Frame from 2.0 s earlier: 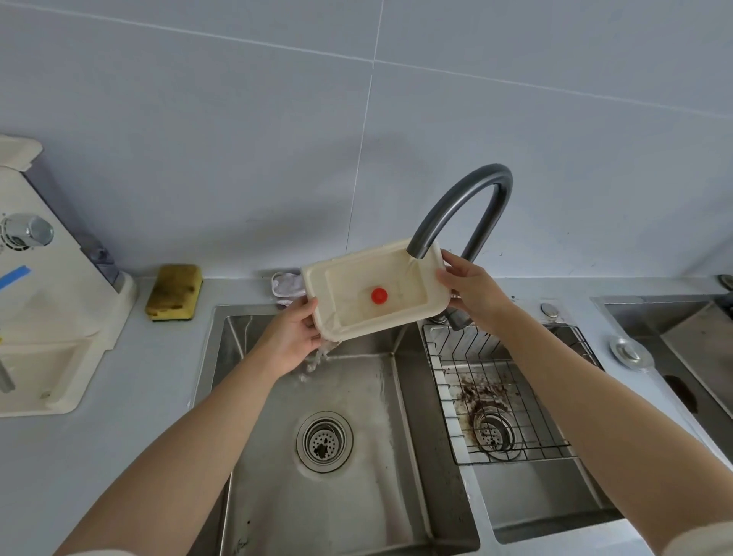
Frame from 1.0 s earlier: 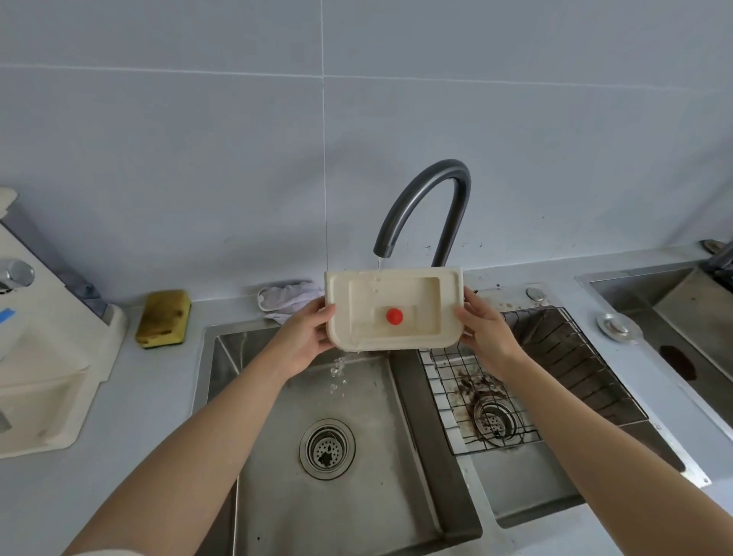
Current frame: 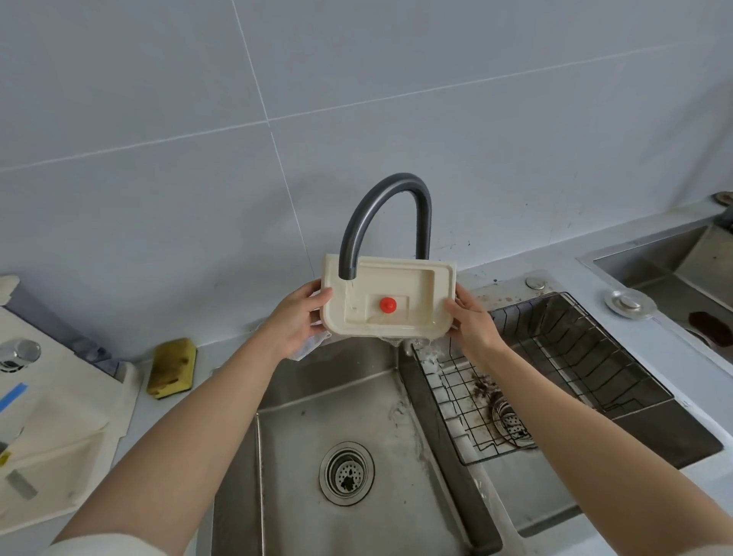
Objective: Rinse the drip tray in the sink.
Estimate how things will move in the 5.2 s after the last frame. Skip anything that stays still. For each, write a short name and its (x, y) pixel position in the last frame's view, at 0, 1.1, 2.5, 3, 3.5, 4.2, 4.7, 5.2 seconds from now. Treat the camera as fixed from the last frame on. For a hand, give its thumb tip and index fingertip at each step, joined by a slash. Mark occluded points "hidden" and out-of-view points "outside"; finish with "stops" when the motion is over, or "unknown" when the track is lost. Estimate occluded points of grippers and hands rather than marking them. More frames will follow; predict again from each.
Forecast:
cream drip tray with red float: (388, 298) (332, 296) (332, 294) (353, 284) (358, 282) (318, 313) (312, 354) (338, 384)
left hand: (333, 291)/(339, 282) (278, 281)/(283, 272) (277, 301)/(285, 299) (299, 295)/(307, 291) (305, 294)/(310, 285) (262, 320)/(272, 314) (254, 361)/(267, 357) (285, 394)/(291, 392)
right hand: (445, 301)/(436, 277) (391, 307)/(378, 289) (392, 277)/(380, 261) (410, 262)/(400, 245) (413, 262)/(402, 245) (374, 292)/(365, 274) (367, 333)/(358, 322) (394, 362)/(385, 358)

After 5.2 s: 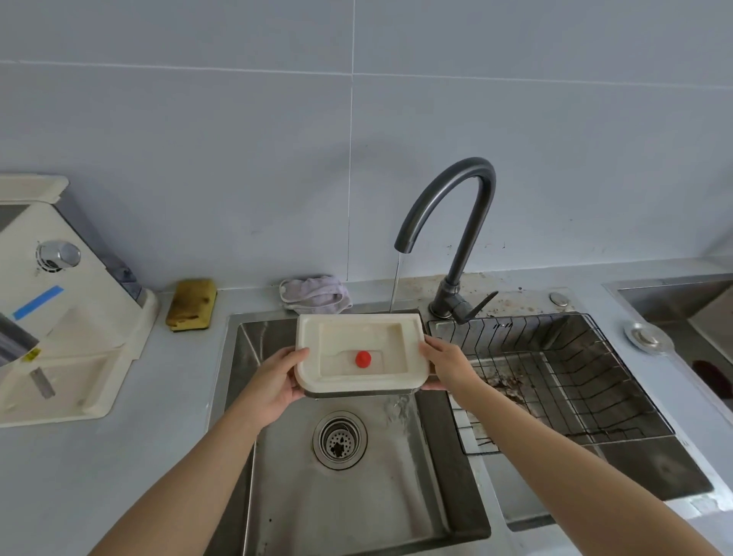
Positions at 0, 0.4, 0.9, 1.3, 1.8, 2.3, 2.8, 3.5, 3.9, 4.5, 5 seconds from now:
cream drip tray with red float: (362, 353) (382, 350) (374, 334) (370, 332) (373, 335) (349, 364) (343, 384) (342, 383) (335, 394) (334, 411) (323, 397)
left hand: (310, 351)/(315, 351) (330, 348)/(337, 345) (324, 335)/(328, 333) (320, 331)/(327, 328) (318, 334)/(328, 330) (291, 358)/(295, 345) (319, 417)/(294, 361) (313, 359)/(299, 351) (306, 353)/(283, 366) (295, 362)/(271, 392) (271, 359)/(275, 377)
right hand: (421, 344)/(410, 338) (449, 334)/(446, 327) (471, 281)/(492, 289) (457, 279)/(487, 280) (425, 323)/(445, 288) (385, 405)/(387, 347) (375, 413)/(375, 374) (372, 392)/(373, 409) (368, 385)/(375, 430) (363, 383)/(376, 446) (349, 385)/(367, 423)

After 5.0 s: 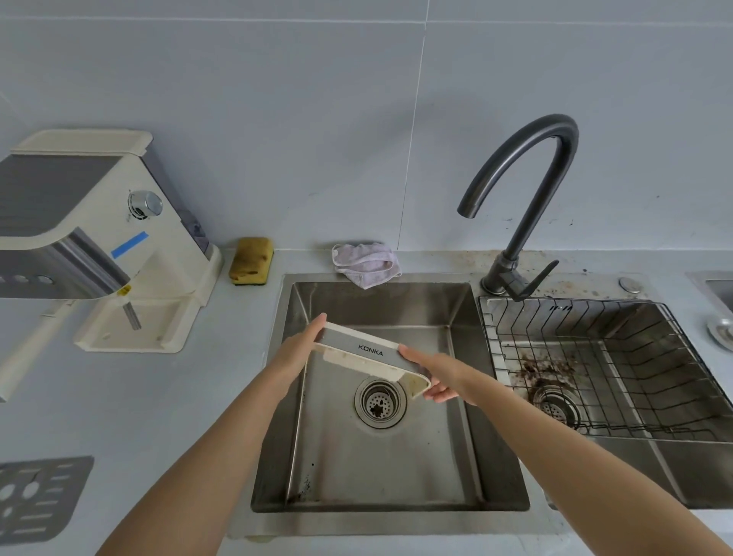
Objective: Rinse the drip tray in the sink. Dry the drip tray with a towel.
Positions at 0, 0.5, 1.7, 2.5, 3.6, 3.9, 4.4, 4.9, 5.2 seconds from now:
cream drip tray with red float: (371, 357) (349, 325) (323, 313) (328, 320) (362, 298) (353, 298) (339, 311) (335, 318) (353, 327)
pale lilac towel: (365, 264) (365, 264) (351, 263) (377, 257) (314, 309) (321, 324) (357, 327) (393, 323) (369, 273)
left hand: (325, 314)/(327, 333) (285, 313)/(312, 309) (281, 313)/(292, 308) (292, 317)/(299, 317) (285, 296)/(327, 286) (301, 287)/(335, 310) (301, 307)/(309, 304) (292, 316)/(297, 312) (310, 321)/(315, 318)
right hand: (397, 348)/(412, 386) (381, 356)/(389, 309) (365, 293)/(342, 251) (368, 258)/(363, 247) (314, 314)/(311, 311) (328, 326)/(324, 331) (371, 332)/(356, 334) (402, 320)/(390, 318) (384, 274)/(371, 272)

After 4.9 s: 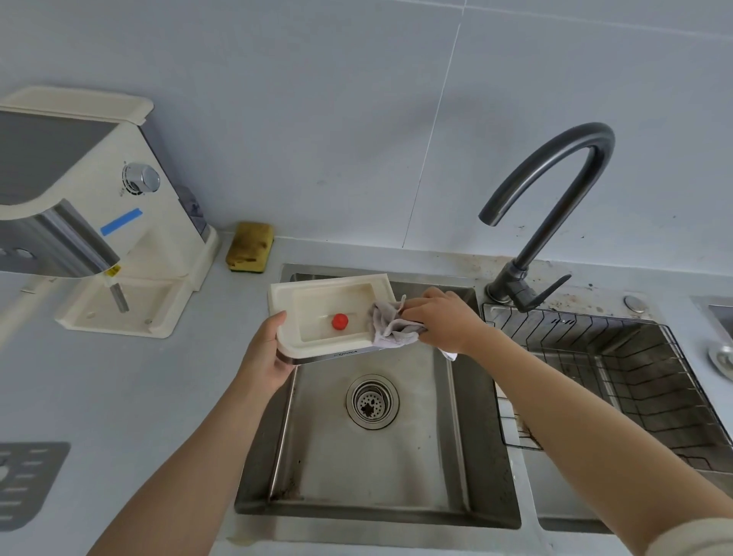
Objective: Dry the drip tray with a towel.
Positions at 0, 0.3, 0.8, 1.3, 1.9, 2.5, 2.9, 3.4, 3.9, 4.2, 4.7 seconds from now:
cream drip tray with red float: (336, 316) (354, 328) (370, 338) (355, 316) (348, 303) (365, 306) (370, 305) (368, 308) (370, 313) (377, 327) (366, 327)
pale lilac towel: (396, 327) (376, 273) (332, 303) (398, 285) (406, 322) (397, 320) (384, 314) (356, 322) (354, 321) (362, 321) (365, 320)
left hand: (291, 312)/(296, 307) (310, 318)/(315, 315) (329, 325)/(335, 319) (310, 313)/(315, 301) (310, 299)/(309, 290) (341, 309)/(331, 299) (340, 308)/(335, 297) (335, 305)/(333, 295) (331, 308)/(335, 298) (337, 322)/(342, 305) (327, 324)/(331, 309)
right hand: (406, 325)/(393, 321) (392, 276)/(378, 272) (366, 300)/(322, 295) (420, 292)/(385, 278) (418, 328)/(417, 339) (387, 306)/(389, 313) (376, 300)/(376, 308) (371, 324)/(352, 332) (379, 322)/(355, 324) (412, 344)/(373, 338) (379, 325)/(352, 310)

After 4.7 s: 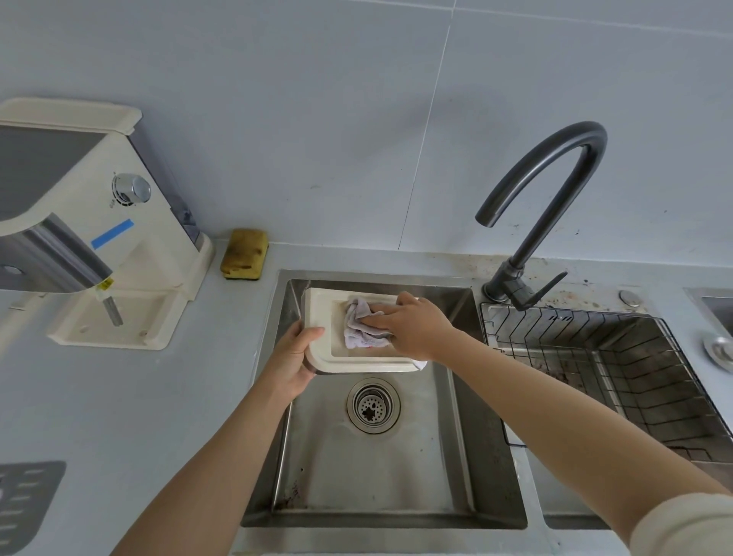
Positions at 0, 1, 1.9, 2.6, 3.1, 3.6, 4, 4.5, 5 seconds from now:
cream drip tray with red float: (365, 331) (355, 303) (334, 313) (348, 294) (350, 305) (357, 305) (347, 307) (349, 302) (344, 320)
pale lilac towel: (364, 324) (384, 321) (373, 335) (366, 316) (365, 330) (347, 300) (387, 285) (421, 279) (424, 323)
left hand: (326, 330)/(329, 315) (326, 299)/(315, 287) (307, 309)/(306, 307) (328, 291)/(329, 289) (326, 303)/(337, 304) (339, 293)/(354, 290) (327, 300)/(334, 296) (313, 308)/(321, 298) (290, 325)/(309, 306)
right hand: (378, 330)/(350, 315) (397, 316)/(391, 311) (362, 319)/(350, 313) (340, 320)/(368, 280) (352, 323)/(353, 305) (339, 311)/(345, 292) (373, 290)/(387, 269) (414, 276)/(426, 264) (417, 289)/(400, 295)

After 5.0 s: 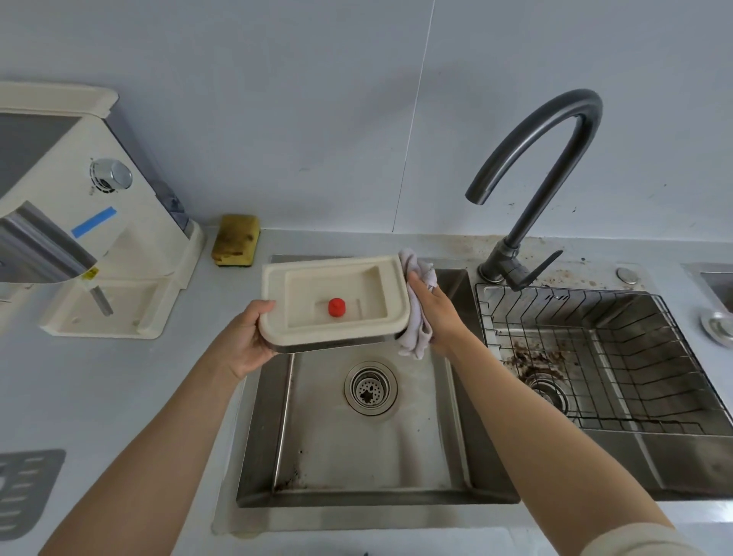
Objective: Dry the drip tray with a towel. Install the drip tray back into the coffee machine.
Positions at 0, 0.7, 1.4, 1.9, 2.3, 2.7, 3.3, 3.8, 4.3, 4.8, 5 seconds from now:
cream drip tray with red float: (334, 304) (343, 315) (343, 313) (344, 312) (338, 324) (349, 349) (364, 408) (329, 461) (147, 483) (120, 488) (128, 494)
pale lilac towel: (417, 305) (412, 271) (336, 242) (353, 241) stops
left hand: (278, 310)/(299, 291) (294, 320)/(312, 305) (305, 319)/(318, 306) (303, 319)/(316, 304) (291, 331)/(306, 313) (302, 342)/(312, 328) (322, 477)/(316, 369) (282, 535)/(271, 421) outside/(93, 447) outside/(86, 460) (71, 554)/(90, 455)
right hand: (409, 271)/(393, 277) (397, 252)/(392, 255) (346, 259)/(347, 227) (348, 253)/(358, 219) (382, 338)/(411, 282) (382, 395)/(414, 306) (393, 469)/(417, 374) (366, 525)/(389, 416) (166, 553)/(224, 429) outside/(196, 448) outside/(214, 447)

